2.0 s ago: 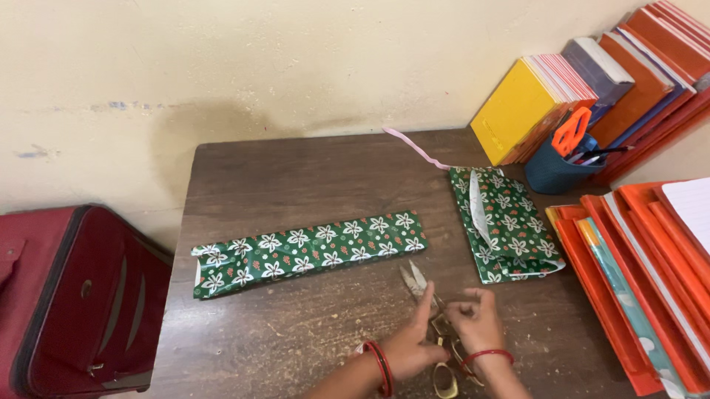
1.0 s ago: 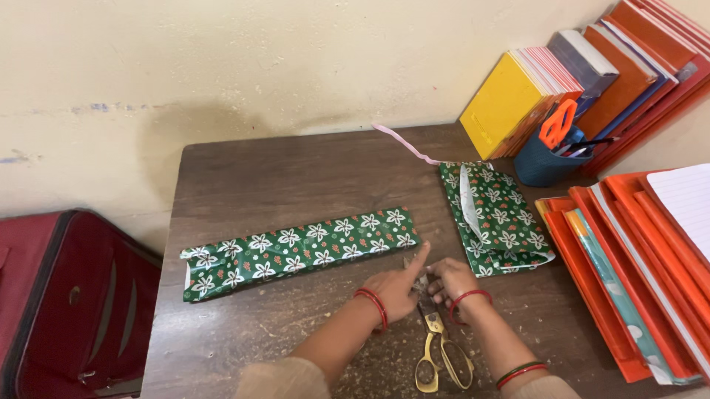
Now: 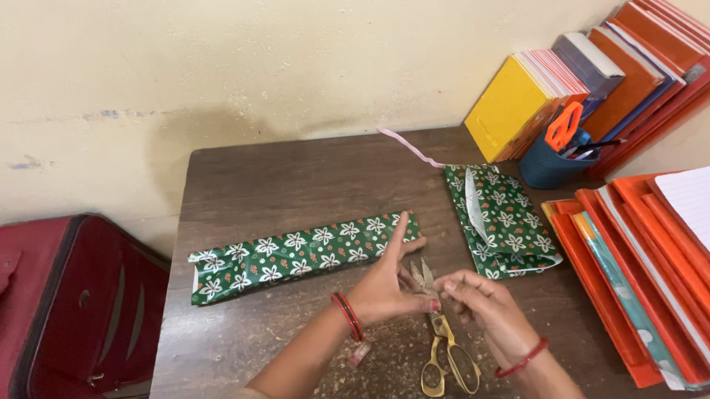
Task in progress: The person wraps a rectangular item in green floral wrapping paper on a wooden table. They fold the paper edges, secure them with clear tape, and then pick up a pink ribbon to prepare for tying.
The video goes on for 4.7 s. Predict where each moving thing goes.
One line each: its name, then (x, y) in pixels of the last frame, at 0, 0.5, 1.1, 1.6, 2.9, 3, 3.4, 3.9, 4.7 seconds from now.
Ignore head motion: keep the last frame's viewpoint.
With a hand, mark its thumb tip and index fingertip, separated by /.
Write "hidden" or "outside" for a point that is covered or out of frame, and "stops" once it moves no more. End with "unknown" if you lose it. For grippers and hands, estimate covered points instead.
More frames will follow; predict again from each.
left hand: (435, 307)/(398, 212) (428, 305)/(404, 209) (424, 343)/(417, 225) (407, 268)/(425, 261) (401, 299)/(406, 254) (404, 309)/(413, 264) (404, 308)/(419, 253) (419, 308)/(438, 253) (307, 231)/(291, 193)
right hand: (448, 285)/(436, 288) (418, 321)/(417, 297) (440, 291)/(436, 290) (443, 293)/(439, 281) (452, 282)/(451, 285) (445, 280)/(446, 284) (447, 279)/(443, 284) (454, 272)/(443, 286) (400, 287)/(385, 289)

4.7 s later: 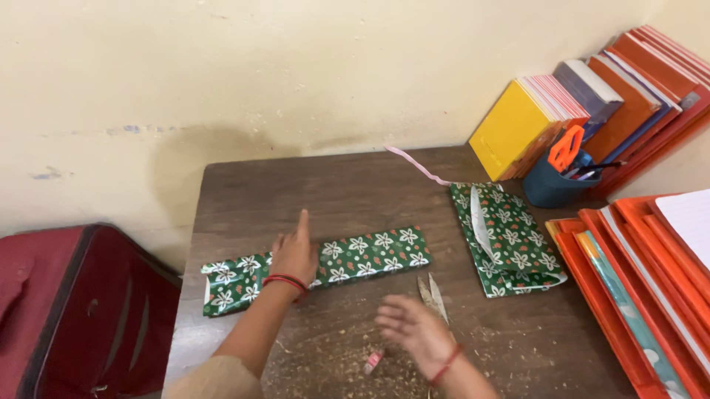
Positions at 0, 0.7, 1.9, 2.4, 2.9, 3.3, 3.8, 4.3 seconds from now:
long package in green floral paper: (318, 267) (298, 296) (309, 278) stops
left hand: (315, 245)/(301, 208) (271, 283)/(269, 245) (302, 232)/(299, 217) (301, 233)/(308, 213) (310, 223)/(310, 214) (313, 209)/(309, 210) (310, 212)/(302, 210) (310, 212)/(300, 211)
right hand: (407, 302)/(391, 303) (337, 312)/(339, 288) (329, 246)/(343, 223) (324, 238)/(337, 217) (327, 225)/(335, 218) (332, 215)/(336, 218) (335, 218)/(345, 222) (333, 214)/(338, 214)

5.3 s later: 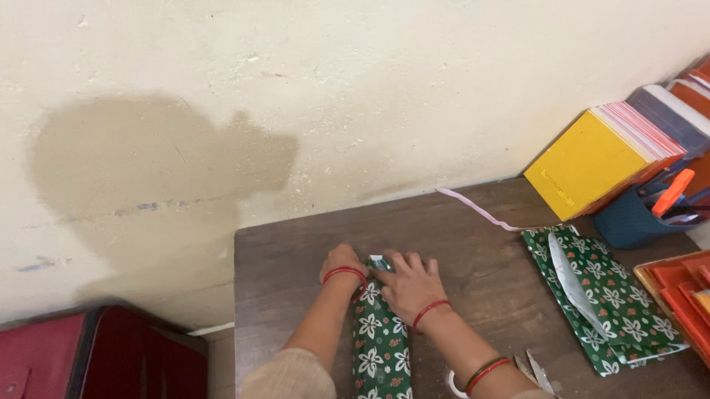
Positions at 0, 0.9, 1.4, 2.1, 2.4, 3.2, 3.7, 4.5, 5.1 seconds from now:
left hand: (365, 272)/(356, 262) (366, 277)/(366, 270) (367, 280)/(369, 275) (366, 282)/(366, 275) (366, 283)/(366, 264) (372, 277)/(371, 270) (369, 280)/(368, 269) (367, 287)/(368, 273) (361, 292)/(364, 281)
right hand: (386, 291)/(375, 270) (388, 285)/(382, 278) (383, 275)/(395, 248) (382, 272)/(386, 265) (384, 279)/(388, 273) (382, 266)/(382, 263) (382, 283)/(375, 273) (382, 288)/(375, 279) (381, 292)/(375, 282)

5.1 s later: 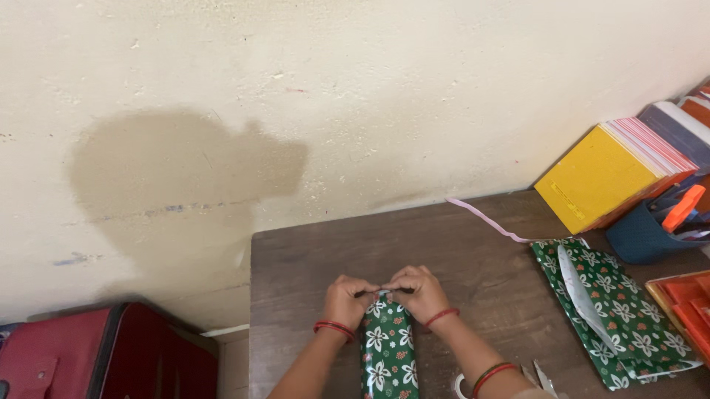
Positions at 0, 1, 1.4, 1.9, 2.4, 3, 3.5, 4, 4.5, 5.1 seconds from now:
long package in green floral paper: (390, 366) (390, 371) (389, 371) (389, 371) (390, 371) (392, 375) (390, 374) (395, 377) (397, 389) (397, 392)
left hand: (372, 295)/(376, 285) (371, 299)/(371, 296) (370, 299)/(372, 296) (376, 297)/(379, 284) (375, 296)/(376, 295) (368, 307)/(373, 298) (371, 291)/(373, 288) (369, 318)/(375, 300) (369, 322)/(372, 303) (377, 337)/(372, 305)
right hand: (392, 297)/(387, 287) (385, 303)/(384, 287) (387, 300)/(381, 287) (388, 301)/(385, 286) (392, 295)/(392, 289) (395, 306)/(391, 295) (393, 302)/(388, 287) (392, 307)/(390, 298) (396, 321)/(384, 303) (400, 325)/(387, 302)

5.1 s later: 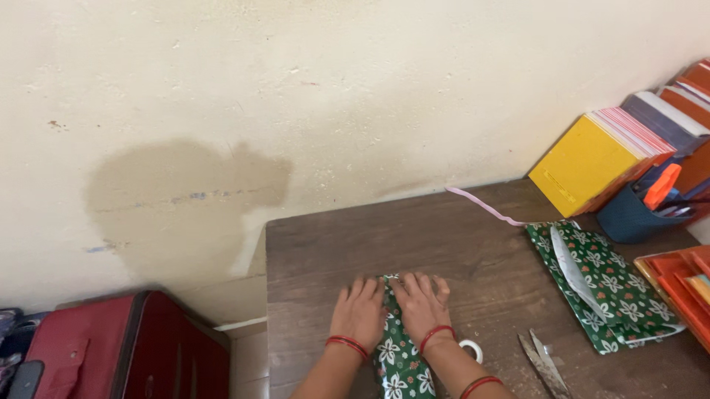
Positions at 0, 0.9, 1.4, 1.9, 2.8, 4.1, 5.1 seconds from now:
long package in green floral paper: (405, 360) (412, 372) (431, 382) (434, 388) (432, 384) (429, 379) (430, 377)
piece of clear tape: hidden hidden hidden (548, 342) hidden (423, 284) (423, 284)
left hand: (384, 311)/(379, 282) (388, 314)/(392, 282) (413, 317)/(421, 287) (411, 324)/(424, 283) (411, 317)/(421, 285) (422, 320)/(419, 287) (422, 320)/(419, 287)
right hand: (406, 300)/(393, 280) (419, 305)/(406, 279) (454, 313)/(444, 285) (561, 341)/(567, 334) (547, 318)/(540, 317) (433, 290)/(433, 286) (431, 290)/(431, 285)

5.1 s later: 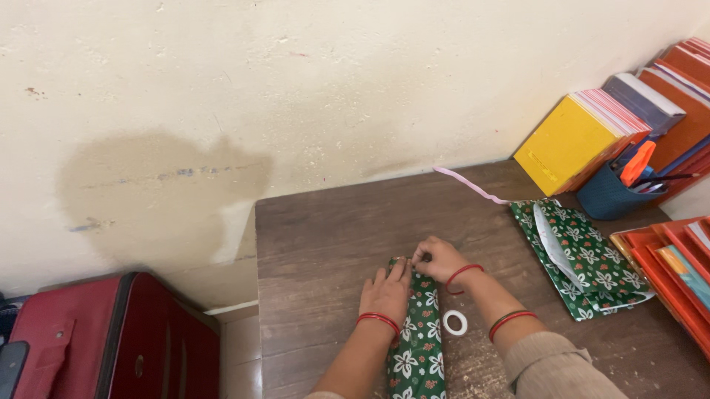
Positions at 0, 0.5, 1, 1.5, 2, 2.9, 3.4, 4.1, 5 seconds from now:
long package in green floral paper: (416, 348) (417, 347) (416, 347) (417, 348) (417, 346) (417, 350) (416, 351) (422, 346) (366, 298)
left hand: (409, 294)/(407, 263) (409, 294)/(407, 262) (408, 294)/(405, 262) (406, 293)/(406, 261) (406, 293)/(406, 262) (406, 295)/(407, 263) (400, 291)/(407, 262) (400, 300)/(379, 272) (412, 302)/(422, 272)
right hand: (419, 267)/(418, 262) (418, 262)/(416, 260) (414, 267)/(416, 259) (415, 267)/(416, 258) (416, 263)/(424, 234) (426, 281)/(423, 256) (421, 291)/(417, 267) (438, 284)/(436, 259) (455, 304)/(450, 283)

